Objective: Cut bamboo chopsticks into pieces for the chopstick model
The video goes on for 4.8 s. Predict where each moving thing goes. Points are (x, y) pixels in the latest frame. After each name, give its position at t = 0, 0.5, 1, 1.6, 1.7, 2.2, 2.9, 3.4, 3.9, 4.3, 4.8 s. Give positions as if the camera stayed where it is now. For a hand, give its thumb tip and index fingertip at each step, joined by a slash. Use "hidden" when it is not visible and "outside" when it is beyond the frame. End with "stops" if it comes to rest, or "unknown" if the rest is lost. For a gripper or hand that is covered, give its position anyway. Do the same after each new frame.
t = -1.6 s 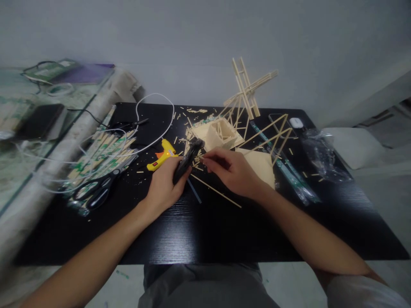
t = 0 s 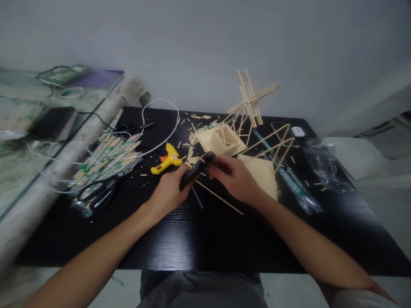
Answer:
black cutting shears: (198, 169) (193, 166) (197, 165) (199, 165) (200, 165) (199, 177) (190, 154) (197, 162) (198, 160) (197, 161) (191, 155)
bare bamboo chopstick: (207, 165) (221, 176) (222, 188) (223, 191) (223, 190) (228, 207) (230, 189) (221, 193) (223, 199) (204, 186) (209, 164)
left hand: (194, 178)/(192, 178) (192, 174)/(188, 177) (190, 172)/(186, 181) (193, 171)/(184, 185) (194, 171)/(185, 185) (201, 179)/(186, 193) (185, 160)/(175, 182) (190, 169)/(180, 187) (190, 167)/(180, 186) (190, 167)/(180, 185) (185, 164)/(177, 178)
right hand: (203, 166)/(206, 171) (216, 155)/(210, 161) (199, 170)/(202, 178) (201, 168)/(209, 172) (202, 168)/(210, 170) (211, 188)/(203, 173) (222, 172)/(206, 156) (207, 178)/(207, 169) (203, 189)/(204, 187) (206, 187)/(204, 187) (212, 166)/(207, 167)

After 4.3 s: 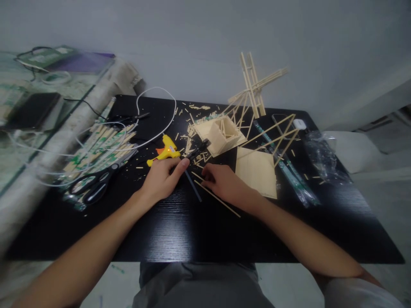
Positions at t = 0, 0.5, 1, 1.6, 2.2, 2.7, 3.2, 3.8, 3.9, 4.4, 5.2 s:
black cutting shears: (195, 153) (189, 146) (194, 154) (196, 158) (180, 139) (182, 142) (197, 114) (230, 135) (226, 138) (224, 146) (221, 147)
bare bamboo chopstick: (202, 179) (208, 156) (207, 155) (205, 158) (211, 158) (208, 173) (222, 166) (216, 159) (214, 160) (214, 161) (214, 163)
bare bamboo chopstick: (217, 198) (217, 198) (217, 198) (217, 198) (217, 198) (222, 199) (233, 171) (221, 161) (219, 162) (218, 164) (219, 166)
left hand: (188, 159)/(177, 177) (183, 155)/(174, 170) (187, 165)/(187, 162) (190, 166)/(186, 169) (176, 149)/(176, 161) (179, 152)/(177, 164) (207, 139)/(203, 139) (216, 151)/(214, 153) (214, 153)/(212, 155) (212, 157)/(207, 160) (212, 159)/(207, 160)
right hand: (204, 180)/(202, 179) (211, 158)/(206, 160) (207, 157)/(203, 163) (204, 159)/(204, 164) (211, 167)/(209, 170) (213, 179)/(213, 183) (213, 149)/(209, 158) (205, 163)/(205, 167) (204, 166)/(205, 169) (204, 169)/(202, 171) (205, 169)/(203, 170)

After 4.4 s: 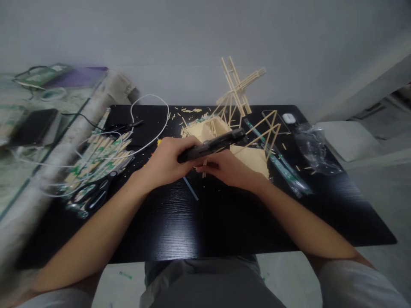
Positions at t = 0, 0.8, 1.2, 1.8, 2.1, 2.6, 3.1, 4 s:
black cutting shears: (212, 145) (210, 147) (206, 144) (212, 146) (213, 145) (214, 142) (212, 140) (195, 142)
left hand: (202, 157)/(198, 160) (202, 158)/(198, 160) (204, 157)/(196, 159) (201, 155)/(201, 157) (204, 157)/(199, 160) (206, 158)/(204, 157) (205, 156)/(198, 157) (187, 153)/(187, 148)

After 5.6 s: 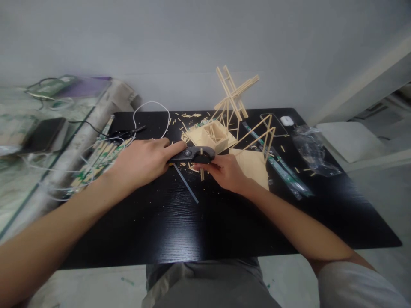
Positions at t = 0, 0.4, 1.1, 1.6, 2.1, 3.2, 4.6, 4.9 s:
black cutting shears: (191, 154) (166, 137) (194, 167) (192, 168) (192, 162) (190, 165) (180, 156) (173, 152)
bare bamboo chopstick: (203, 169) (215, 174) (217, 192) (215, 192) (220, 187) (213, 194) (204, 191) (204, 193)
bare bamboo chopstick: (201, 170) (216, 178) (213, 190) stops
left hand: (166, 158)/(180, 147) (160, 145)/(164, 138) (188, 173)/(181, 182) (189, 171)/(178, 184) (187, 166)/(174, 177) (189, 172)/(181, 162) (192, 171)/(188, 174) (186, 164)/(181, 171)
right hand: (198, 164)/(193, 165) (206, 172)/(210, 177) (207, 174)/(204, 175) (204, 182)/(194, 162) (209, 175)/(200, 155) (198, 175)/(197, 172) (193, 176)/(196, 170) (192, 178)/(195, 173)

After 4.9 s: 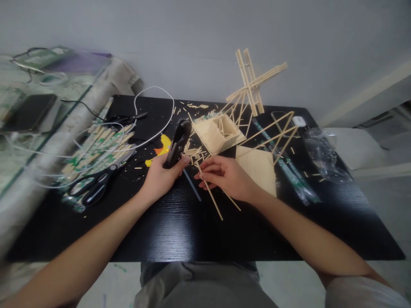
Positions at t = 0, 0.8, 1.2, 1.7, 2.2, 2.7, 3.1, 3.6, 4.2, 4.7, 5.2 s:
black cutting shears: (178, 144) (192, 158) (193, 158) (193, 158) (193, 158) (174, 141) (160, 178) (159, 192) (156, 197) (151, 204) (151, 204)
bare bamboo chopstick: (210, 192) (216, 188) (218, 189) (220, 186) (221, 190) (230, 174) (231, 193) (216, 168) (233, 188) (230, 198) (211, 191)
bare bamboo chopstick: (226, 193) (226, 193) (226, 193) (226, 193) (226, 193) (226, 193) (226, 193) (213, 174) (233, 194) (234, 204) (211, 194)
left hand: (191, 158)/(186, 166) (180, 166)/(182, 154) (180, 166)/(182, 157) (182, 166)/(182, 158) (181, 166)/(179, 166) (183, 152)/(172, 164) (164, 188)/(153, 175) (162, 202)/(150, 181) (183, 199)/(190, 191) (229, 203)/(236, 198) (212, 194)/(212, 197)
right hand: (198, 175)/(201, 169) (202, 167)/(199, 166) (203, 168)/(202, 168) (205, 167)/(202, 169) (205, 169)/(199, 162) (217, 157)/(217, 140) (214, 180)/(215, 178) (223, 173)/(216, 175) (228, 191)/(224, 188) (225, 200)/(214, 200) (215, 197)/(207, 199)

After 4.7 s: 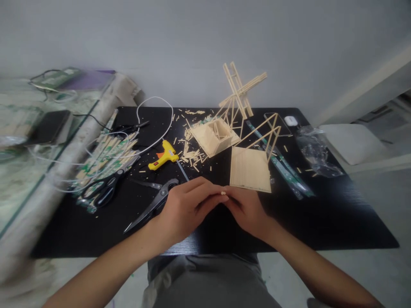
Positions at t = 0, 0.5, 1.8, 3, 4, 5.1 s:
bare bamboo chopstick: (223, 193) (208, 189) (208, 199) stops
bare bamboo chopstick: (222, 194) (206, 190) (207, 203) stops
chopstick pair in green-printed wrapper: hidden hidden hidden (119, 159) (193, 168) (210, 217)
chopstick pair in green-printed wrapper: hidden hidden hidden (121, 156) (197, 163) (257, 190)
left hand: (222, 197)/(227, 192) (209, 191)/(209, 194) (119, 164)/(116, 162) (109, 164)/(109, 161) (194, 173)/(194, 181) (187, 192)/(184, 194)
right hand: (220, 196)/(210, 196) (212, 195)/(205, 197) (204, 193)/(202, 190) (210, 184)/(205, 186) (209, 179)/(204, 170) (246, 165)/(246, 149)

